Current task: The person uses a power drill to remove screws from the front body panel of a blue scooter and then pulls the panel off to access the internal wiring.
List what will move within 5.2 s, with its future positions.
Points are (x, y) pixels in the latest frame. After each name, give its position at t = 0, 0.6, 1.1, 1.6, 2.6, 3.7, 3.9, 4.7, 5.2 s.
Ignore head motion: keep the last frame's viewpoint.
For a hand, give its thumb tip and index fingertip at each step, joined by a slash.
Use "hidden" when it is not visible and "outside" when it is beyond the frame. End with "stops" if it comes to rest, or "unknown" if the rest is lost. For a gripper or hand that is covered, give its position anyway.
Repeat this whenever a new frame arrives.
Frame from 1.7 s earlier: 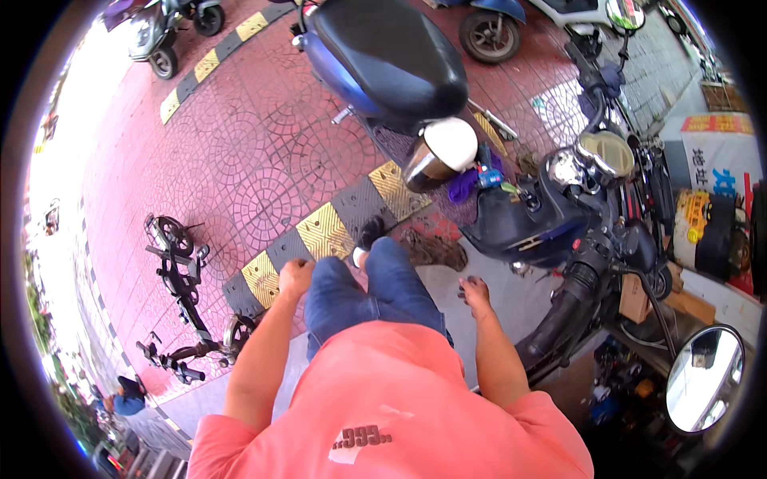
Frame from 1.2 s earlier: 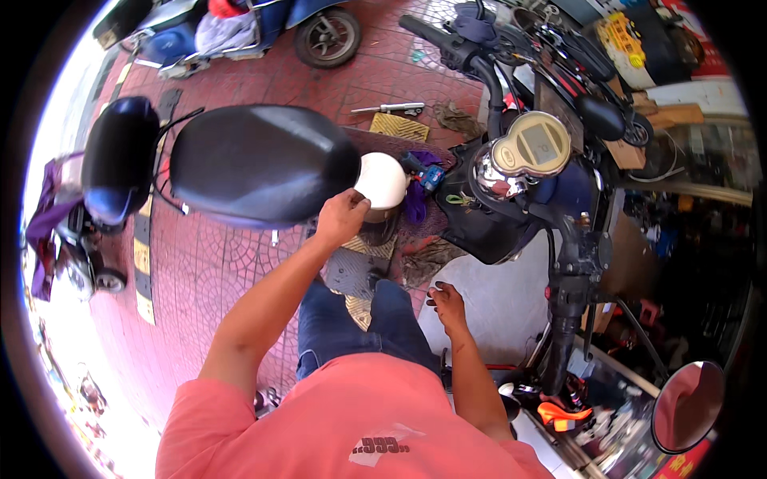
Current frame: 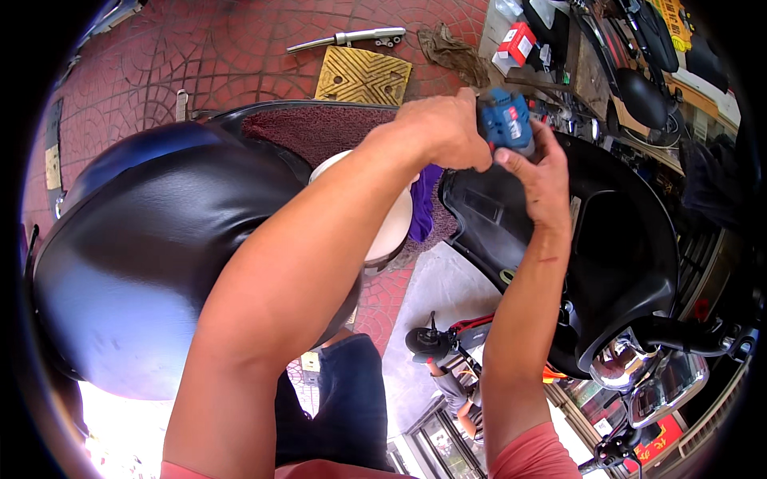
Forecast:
blue cordless drill: (503, 123) (480, 65) (505, 71) (516, 79) (535, 89) (582, 164) (592, 179) (614, 217) (612, 221)
small metal screw: hidden hidden (488, 129) (611, 126) (630, 144) (679, 237) (672, 248) hidden hidden
left hand: (480, 158)/(457, 118) (523, 95)/(494, 100) (538, 112)/(516, 103) (547, 125)/(528, 115) (557, 139)/(553, 122) (587, 236)/(599, 202) (584, 240)/(598, 210) (585, 255)/(582, 229) (585, 253)/(586, 226)
right hand: (495, 149)/(513, 121) (451, 150)/(459, 142) (501, 133)/(501, 131) (624, 135)/(614, 116) (634, 153)/(629, 134) (600, 334)/(603, 265) outside/(668, 443) (707, 257)/(686, 255) (705, 255)/(688, 251)

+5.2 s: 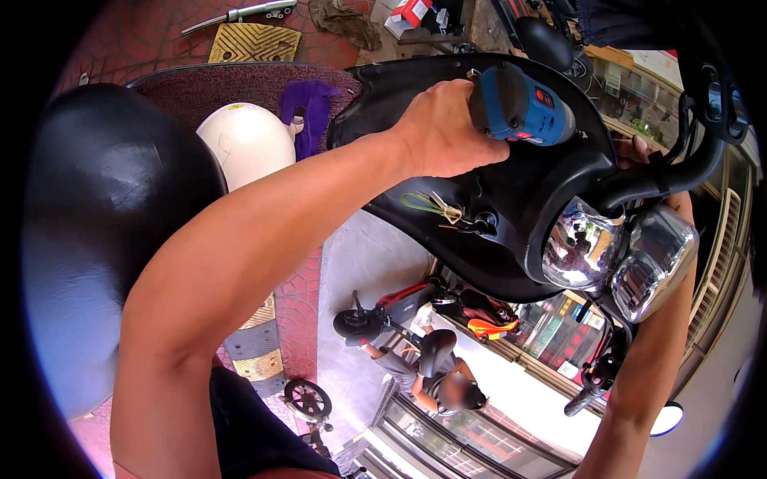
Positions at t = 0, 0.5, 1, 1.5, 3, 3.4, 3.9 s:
blue cordless drill: (519, 110) (530, 120) (544, 108) (555, 137) (502, 134) (415, 30) outside
left hand: (495, 145)/(489, 122) (505, 157)/(494, 133) (518, 150)/(508, 130) (517, 156)/(509, 136) (527, 174)/(529, 161) (457, 46)/(465, 58) outside
right hand: (639, 131)/(618, 137) (636, 136)/(624, 144) (644, 135)/(631, 138) (657, 131)/(636, 135) (623, 145)/(617, 149) (631, 134)/(615, 137) (386, 194)/(394, 171)

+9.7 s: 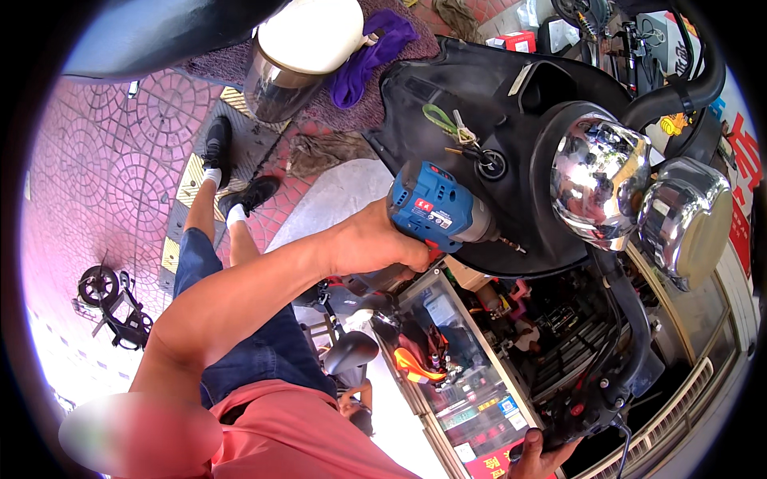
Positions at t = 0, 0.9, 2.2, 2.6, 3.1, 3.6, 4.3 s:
blue cordless drill: (429, 216) (448, 205) (453, 213) (454, 220) (450, 210) (451, 210) (436, 206)
left hand: (427, 266)/(441, 247) (440, 261)/(448, 243) (454, 277)/(449, 270) (458, 281)/(451, 276) (445, 270)/(451, 256) (449, 274)/(456, 259) (445, 252)/(446, 253)
right hand: (528, 428)/(584, 406) (539, 455)/(590, 410) (491, 452)/(570, 412) (491, 450)/(561, 412) (528, 361)/(532, 344) (479, 255)/(490, 275) (481, 247)/(488, 259)

